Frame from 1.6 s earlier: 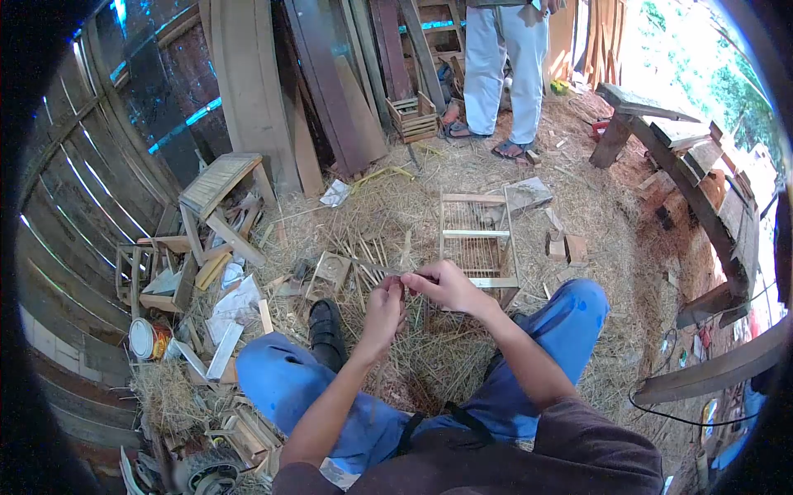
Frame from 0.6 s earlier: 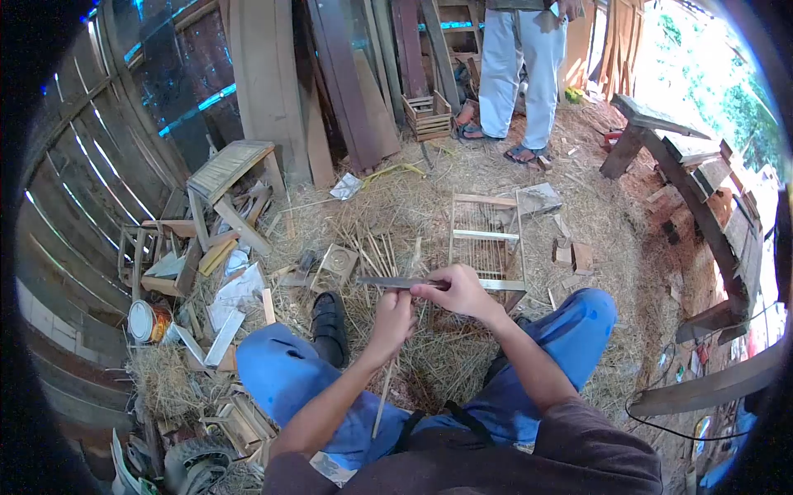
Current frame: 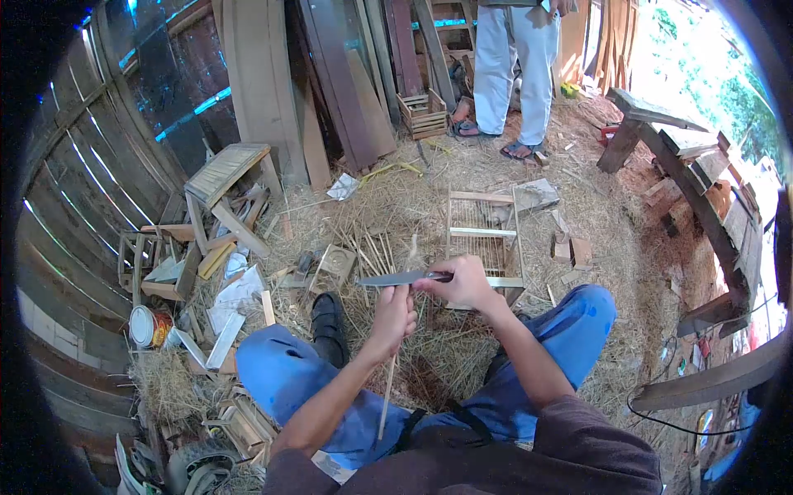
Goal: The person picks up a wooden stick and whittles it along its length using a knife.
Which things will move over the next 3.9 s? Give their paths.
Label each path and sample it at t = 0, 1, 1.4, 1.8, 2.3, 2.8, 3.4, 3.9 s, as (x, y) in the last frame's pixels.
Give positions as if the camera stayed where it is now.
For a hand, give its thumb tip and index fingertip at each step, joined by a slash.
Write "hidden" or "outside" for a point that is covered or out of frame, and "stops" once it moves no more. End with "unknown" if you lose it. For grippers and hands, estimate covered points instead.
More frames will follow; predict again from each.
knife with dark handle: (406, 278) (409, 272) (406, 269) (419, 249) (410, 258) (437, 253) (431, 255) (398, 272)
thin wooden stick: (395, 346) (393, 346) (388, 341) (387, 353) (395, 352) (390, 350) (393, 338) (396, 328)
left hand: (404, 280)/(410, 293) (408, 281)/(414, 290) (398, 279)/(405, 290) (415, 285)/(417, 299) (417, 288)/(422, 296) (417, 284)/(423, 296) (406, 275)/(412, 270) (400, 274)/(407, 280)
right hand: (419, 281)/(431, 274) (420, 281)/(440, 277) (418, 282)/(436, 282) (422, 276)/(439, 252) (418, 276)/(428, 261) (431, 268)/(435, 268) (426, 266)/(431, 259) (424, 280)/(423, 270)

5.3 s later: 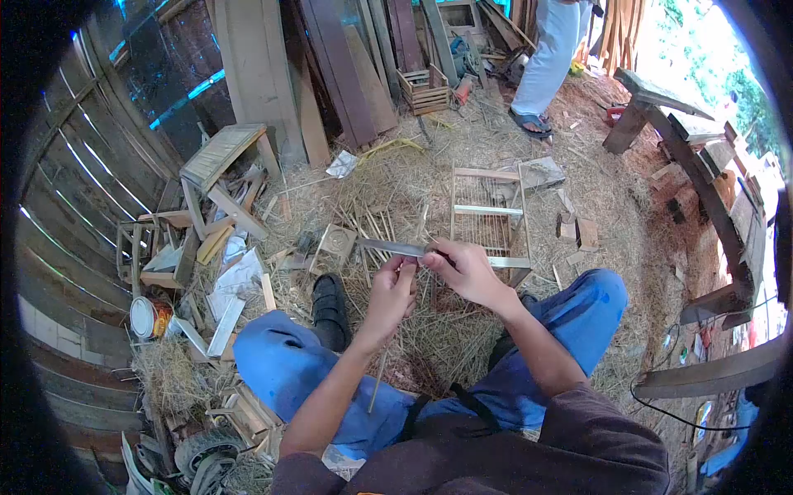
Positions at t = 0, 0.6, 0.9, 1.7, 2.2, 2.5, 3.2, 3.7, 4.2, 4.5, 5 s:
knife with dark handle: (404, 250) (411, 250) (423, 244) (417, 258) (418, 258) (421, 248) (462, 204) (446, 227) (446, 229) (454, 223) (484, 208)
thin wooden stick: (395, 319) (402, 321) (398, 322) (402, 328) (402, 318) (402, 325) (358, 266) (343, 284) (357, 291) (334, 274) (371, 277)
left hand: (413, 260)/(419, 259) (415, 266)/(418, 276) (408, 265)/(419, 274) (413, 275)/(421, 278) (412, 267)/(417, 264) (417, 272)/(425, 273) (427, 243)/(425, 238) (414, 257)/(403, 259) (423, 247)/(413, 250) (419, 252)/(407, 253) (417, 229)/(420, 241)
right hand: (428, 258)/(433, 259) (434, 258)/(444, 250) (435, 253)/(447, 259) (430, 265)/(438, 259) (427, 261)/(431, 267) (431, 259)/(444, 253) (462, 230)/(458, 220) (445, 246)/(448, 235) (445, 235)/(450, 228) (448, 240)/(448, 234) (464, 225)/(462, 243)

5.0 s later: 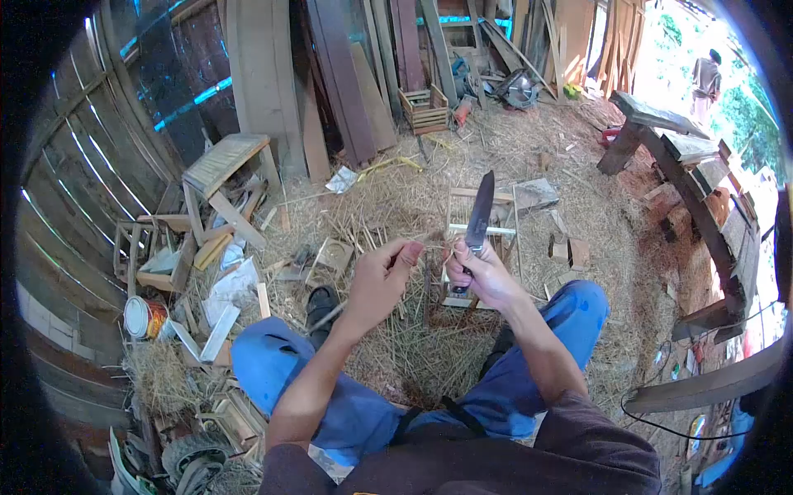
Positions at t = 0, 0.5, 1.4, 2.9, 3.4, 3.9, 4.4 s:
knife with dark handle: (477, 225) (464, 220) (469, 226) (442, 232) (472, 214) (438, 234) (445, 238)
thin wooden stick: (369, 287) (413, 271) (421, 305) (434, 280) (464, 259) (445, 264) (427, 245)
left hand: (414, 243)/(417, 255) (416, 243)/(419, 244) (410, 248)/(412, 253) (420, 247)/(412, 227) (441, 287)/(439, 282) (428, 268)/(421, 262) (450, 299)/(448, 287)
right hand: (458, 241)/(456, 258) (453, 235)/(446, 249) (446, 250)/(453, 252) (428, 260)/(422, 260) (459, 231)/(455, 229) (436, 258)/(431, 252) (438, 258)/(438, 246)

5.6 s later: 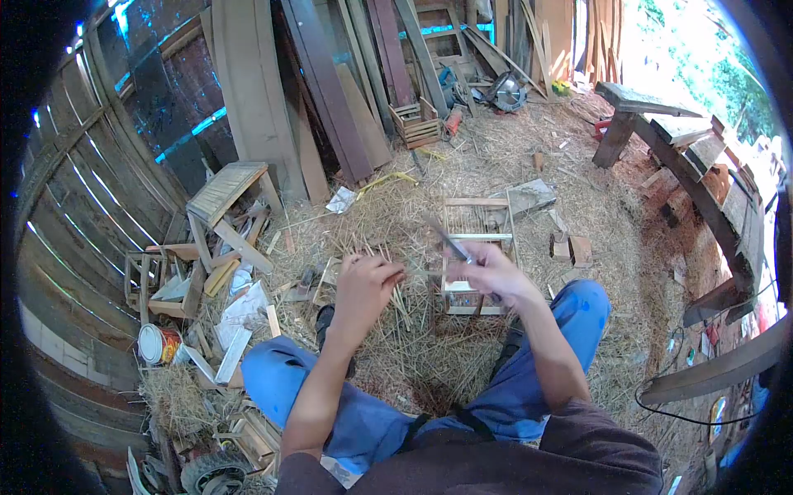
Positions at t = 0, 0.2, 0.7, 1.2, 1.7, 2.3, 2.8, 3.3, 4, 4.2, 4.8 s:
knife with dark handle: (456, 249) (487, 225) (468, 236) (440, 215) (427, 226) (393, 270) (408, 289) (419, 271) (429, 233) (440, 218) (403, 278)
thin wooden stick: (406, 257) (427, 248) (434, 261) (426, 233) (432, 204) (417, 204) (427, 201) (414, 195) (409, 197) (402, 199) (402, 202)
left hand: (400, 277)/(399, 270) (395, 272)/(393, 266) (424, 277)/(432, 278) (413, 287)/(424, 290) (418, 280)/(429, 284) (404, 272)/(413, 270) (411, 291)/(420, 283) (404, 281)/(411, 291) (394, 274)/(406, 290) (395, 268)/(403, 285) (388, 268)/(405, 293)
right hand: (452, 267)/(447, 257) (468, 240)/(468, 229) (440, 251)/(447, 240) (424, 240)/(427, 238) (420, 251)/(418, 249) (406, 276)/(410, 267) (417, 299)/(420, 266) (429, 282)/(432, 248) (438, 243)/(444, 224) (447, 230)/(451, 213) (420, 283)/(412, 259)

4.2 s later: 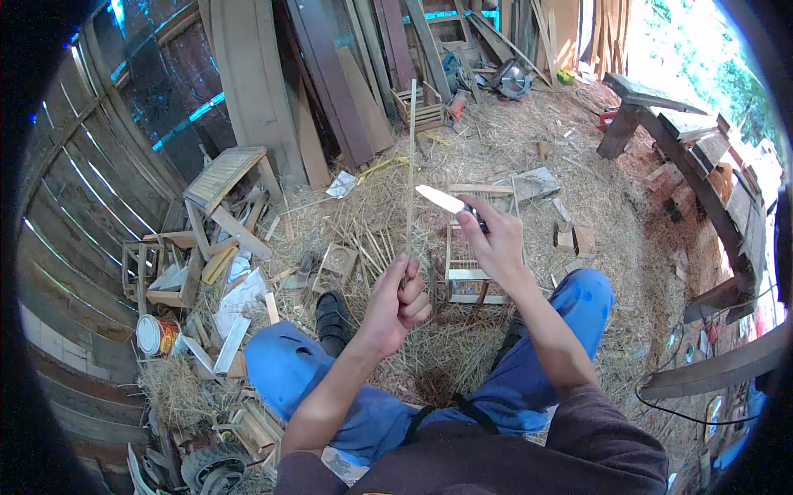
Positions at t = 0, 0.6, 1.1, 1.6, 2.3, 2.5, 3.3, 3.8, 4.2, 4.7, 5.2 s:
knife with dark handle: (450, 204) (410, 267) (410, 258) (407, 266) (425, 255) (437, 223) (405, 255) (438, 224) (424, 237) (410, 258) (430, 226)
thin wooden stick: (410, 183) (410, 187) (414, 172) (430, 180) (418, 189) (416, 188) (412, 192) (430, 217) (416, 219) (420, 221) (425, 223)
left hand: (402, 257)/(411, 274) (395, 257)/(413, 283) (408, 260)/(414, 255) (414, 265)/(421, 266) (408, 267)/(419, 277) (405, 263)/(414, 274) (404, 263)/(414, 269) (420, 282)/(429, 292) (408, 261)/(419, 265) (412, 263)/(421, 267) (418, 267)/(429, 266)
right hand: (458, 217)/(462, 199) (429, 273)/(421, 247) (430, 264)/(420, 238) (423, 271)/(415, 245) (437, 261)/(435, 231) (448, 232)/(449, 210) (420, 262)/(416, 233) (451, 234)/(452, 210) (438, 247)/(440, 225) (429, 266)/(426, 245) (446, 237)/(445, 213)

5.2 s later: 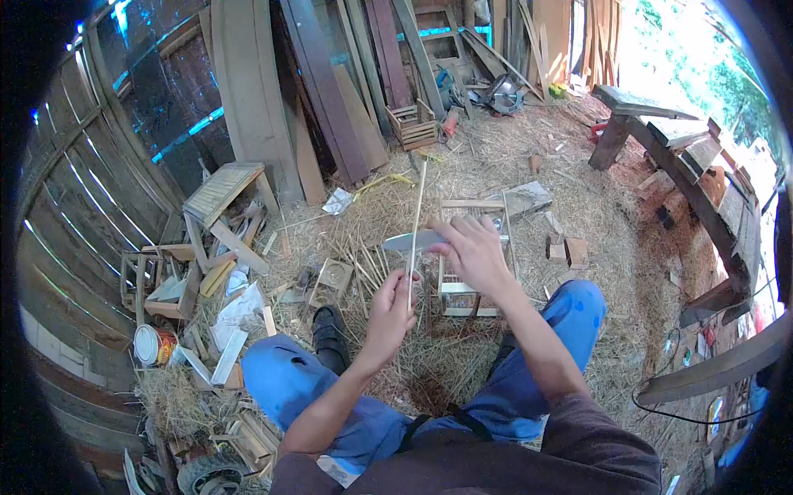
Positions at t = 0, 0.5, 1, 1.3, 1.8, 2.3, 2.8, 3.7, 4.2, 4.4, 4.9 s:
knife with dark handle: (420, 240) (417, 237) (407, 257) (415, 254) (443, 212) (424, 226) (384, 257) (386, 280) (389, 274) (396, 263) (398, 254)
thin wooden stick: (415, 238) (405, 254) (404, 258) (411, 267) (407, 274) (379, 264) (393, 261) (400, 258) (401, 256) (395, 264) (391, 270)
left hand: (408, 279)/(419, 278) (399, 277)/(410, 275) (402, 270)/(410, 267) (410, 280)/(420, 270) (405, 286)/(418, 283) (376, 271)/(386, 265) (394, 265)/(400, 267) (400, 278)/(403, 288) (397, 275)/(404, 283) (392, 273)/(401, 280) (387, 269)/(397, 276)
right hand: (435, 250)/(434, 228) (431, 248)/(434, 228) (418, 269)/(420, 243) (428, 261)/(425, 232) (461, 222)/(461, 203) (442, 243)/(441, 223) (415, 274)/(406, 248) (424, 279)/(411, 269) (426, 271)/(415, 260) (434, 261)/(424, 249) (435, 251)/(427, 242)

